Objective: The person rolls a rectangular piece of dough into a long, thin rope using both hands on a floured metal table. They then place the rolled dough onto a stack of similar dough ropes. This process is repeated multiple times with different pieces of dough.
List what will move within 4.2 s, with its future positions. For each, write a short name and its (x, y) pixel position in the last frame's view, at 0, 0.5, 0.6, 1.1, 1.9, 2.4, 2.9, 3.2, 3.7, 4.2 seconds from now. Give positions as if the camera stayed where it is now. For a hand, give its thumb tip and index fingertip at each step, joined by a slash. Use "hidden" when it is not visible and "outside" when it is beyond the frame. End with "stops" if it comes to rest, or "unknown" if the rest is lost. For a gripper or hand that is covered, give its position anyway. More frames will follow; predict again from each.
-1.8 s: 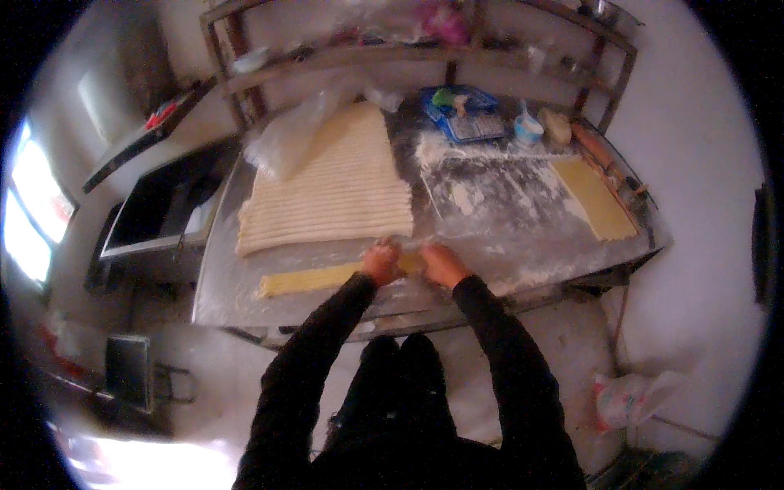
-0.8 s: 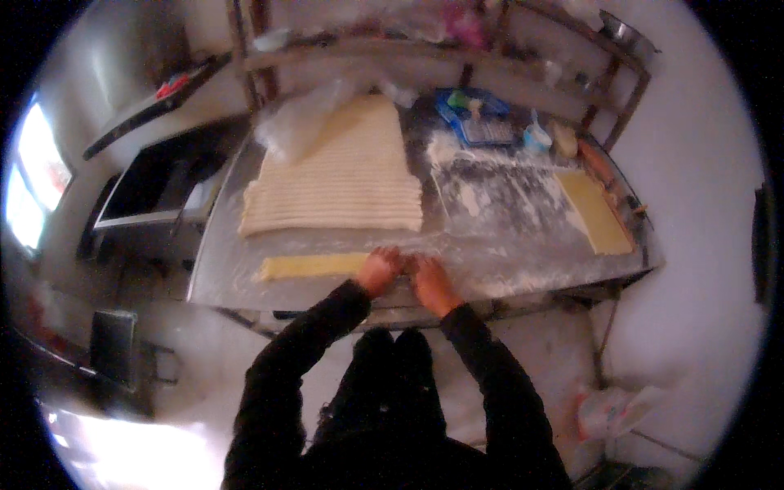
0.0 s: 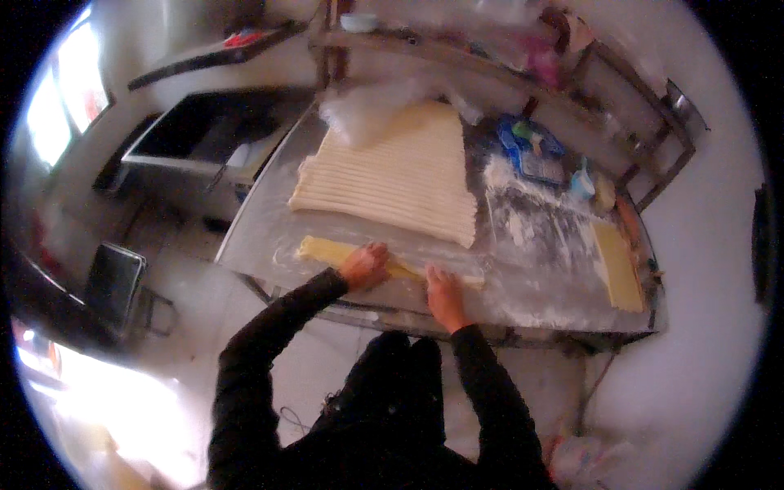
long yellow dough strip: (393, 267) (372, 264) (372, 267) (369, 269) (371, 267) (382, 238) (377, 239) (378, 240) (371, 237) (369, 229)
left hand: (390, 273)/(393, 264) (356, 270)/(358, 258) (341, 267)/(346, 254) (308, 263)/(311, 251) (308, 258)/(307, 251) (332, 234)/(331, 224) (316, 231)/(313, 224) (313, 224)/(310, 222) (306, 219)/(301, 214) (310, 220)/(303, 212)
right hand: (423, 288)/(422, 267) (382, 281)/(378, 260) (383, 279)/(379, 259) (337, 273)/(337, 254) (381, 277)/(387, 258) (420, 266)/(422, 250) (419, 266)/(422, 255) (445, 265)/(452, 258) (365, 242)/(368, 228) (406, 242)/(406, 225)

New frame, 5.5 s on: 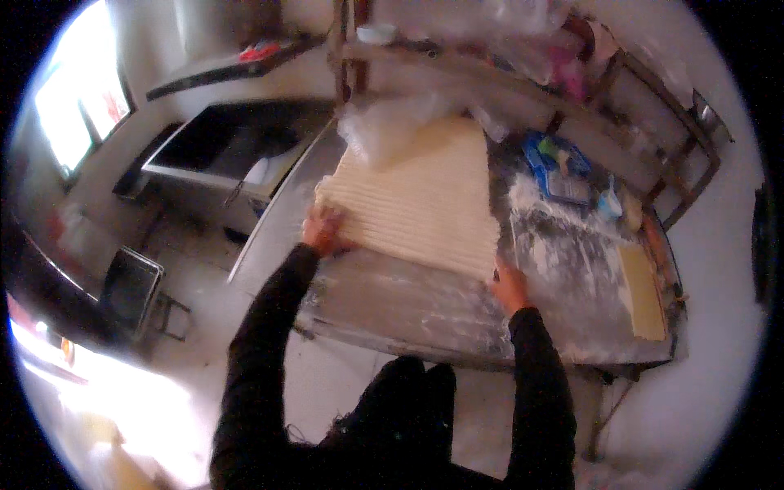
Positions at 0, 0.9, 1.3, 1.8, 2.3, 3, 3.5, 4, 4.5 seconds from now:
long yellow dough strip: hidden hidden hidden hidden (613, 290) (603, 299) (632, 287) (618, 311) (566, 309)
left hand: (357, 246)/(347, 207) (371, 249)/(367, 211) (469, 288)/(472, 250) (527, 267)/(521, 260) (581, 282)/(585, 273) (598, 258)/(593, 251) (636, 286)/(635, 284) (628, 279)/(623, 278) (544, 257)/(538, 251)
right hand: (489, 281)/(496, 257) (488, 246)/(494, 236) (488, 229)/(490, 224) (545, 250)/(537, 245) (626, 329)/(627, 325) (641, 343)/(640, 343) (635, 316)/(642, 308) (615, 334)/(612, 332) (583, 318)/(581, 311)

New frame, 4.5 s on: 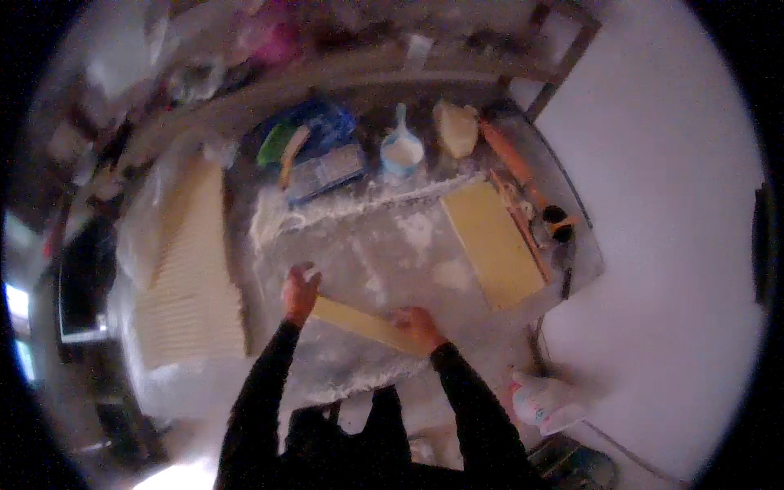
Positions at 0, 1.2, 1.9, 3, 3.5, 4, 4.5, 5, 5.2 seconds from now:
long yellow dough strip: (469, 251) (465, 252) (473, 256) (489, 259) (469, 283) (334, 351) (232, 394) stops
left hand: (319, 275)/(314, 266) (446, 217)/(445, 207) (453, 229)/(454, 221) (481, 270)/(486, 261) (450, 269)/(446, 264) (270, 340)/(278, 345) (192, 391)/(192, 390) (228, 399)/(216, 381) (233, 399)/(221, 380)
right hand: (396, 325)/(397, 313) (488, 302)/(488, 297) (486, 307)/(484, 303) (491, 273)/(497, 252) (483, 303)/(482, 297) (395, 354)/(396, 348) (291, 391)/(287, 375) (286, 397)/(273, 380) (273, 397)/(260, 379)

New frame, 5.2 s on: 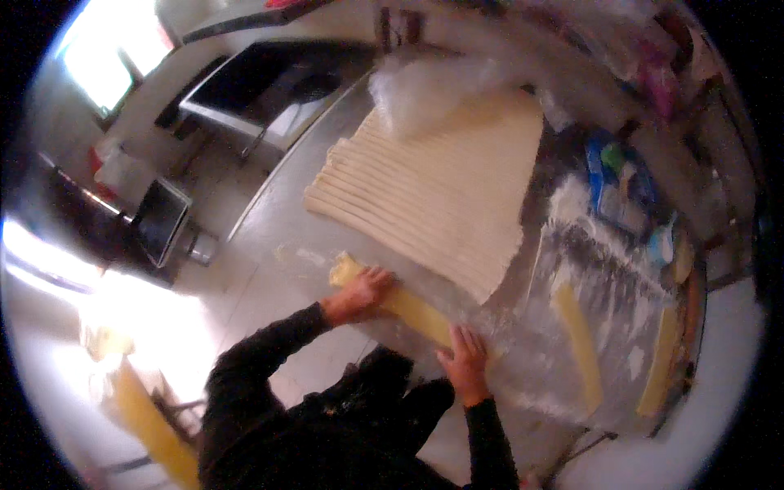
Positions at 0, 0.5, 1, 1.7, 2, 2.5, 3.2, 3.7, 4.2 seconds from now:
long yellow dough strip: (419, 315) (403, 303) (395, 301) (408, 308) (417, 312) (422, 315) (430, 317) stops
left hand: (393, 317)/(400, 287) (369, 302)/(377, 275) (342, 290)/(348, 264) (368, 296)/(373, 277) (383, 305)/(389, 286) (409, 320)/(414, 302) (443, 335)/(445, 314) (466, 345)/(471, 321) (480, 338)/(486, 325)
right hand: (439, 352)/(453, 323) (409, 326)/(421, 297) (370, 303)/(378, 271) (382, 306)/(386, 280) (398, 316)/(404, 290) (427, 333)/(438, 305) (465, 350)/(480, 324) (477, 356)/(495, 332) (490, 360)/(504, 337)

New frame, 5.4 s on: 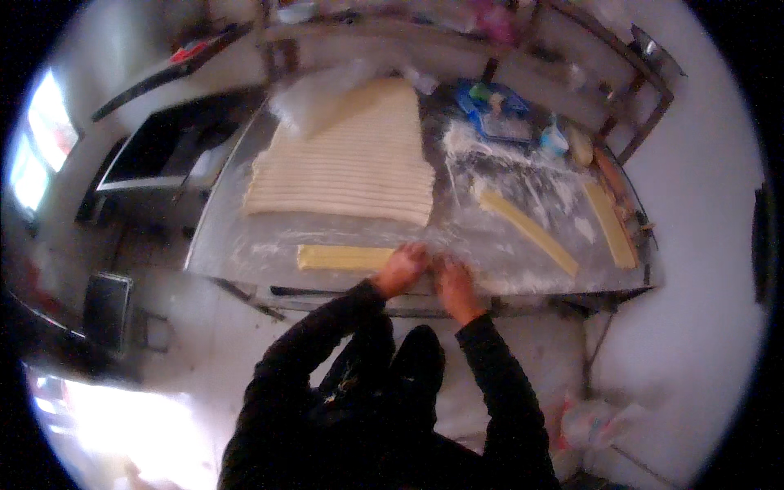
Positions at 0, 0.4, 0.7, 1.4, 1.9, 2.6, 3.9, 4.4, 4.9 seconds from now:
long yellow dough strip: (387, 260) (387, 260) (381, 259) (365, 260) (356, 260) (358, 257) (349, 243) (359, 244) (361, 249)
left hand: (424, 272)/(425, 262) (397, 269)/(400, 258) (380, 265)/(384, 252) (323, 266)/(327, 252) (289, 259)/(294, 249) (289, 253)/(286, 247) (290, 247)/(287, 240) (313, 250)/(311, 240) (353, 254)/(354, 248)
right hand: (443, 282)/(442, 258) (432, 279)/(432, 255) (406, 277)/(404, 254) (362, 272)/(357, 253) (313, 272)/(310, 252) (411, 269)/(415, 251) (298, 246)/(290, 231) (338, 251)/(336, 241) (367, 255)/(367, 245)

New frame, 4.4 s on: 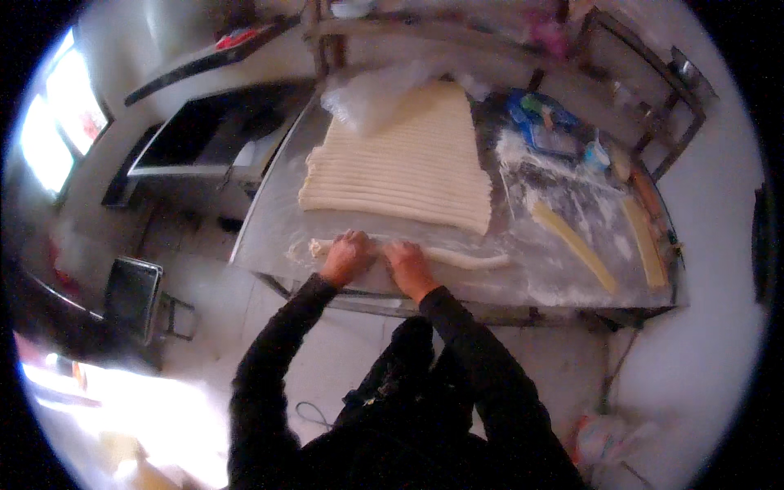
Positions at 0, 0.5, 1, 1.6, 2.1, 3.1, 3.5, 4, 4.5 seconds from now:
long yellow dough strip: (578, 245) (578, 245) (578, 245) (578, 245) (578, 245) (578, 245) (582, 255) (586, 255) (457, 257)
long yellow dough strip: (409, 250) (411, 255) (408, 246) (391, 223) (399, 225) (389, 220) stops
left hand: (366, 254)/(365, 244) (409, 261)/(409, 255) (351, 236)/(344, 237) (307, 215)/(299, 208) (329, 213)/(320, 189) (527, 213)/(512, 201) (527, 203)/(520, 200) (554, 215)/(550, 213) (380, 237)/(382, 234)
right hand: (393, 257)/(391, 246) (422, 263)/(422, 253) (470, 256)/(476, 250) (481, 243)/(488, 232) (486, 244)/(492, 233) (560, 285)/(566, 276) (561, 282)/(565, 276) (567, 257)/(547, 246) (529, 256)/(517, 245)

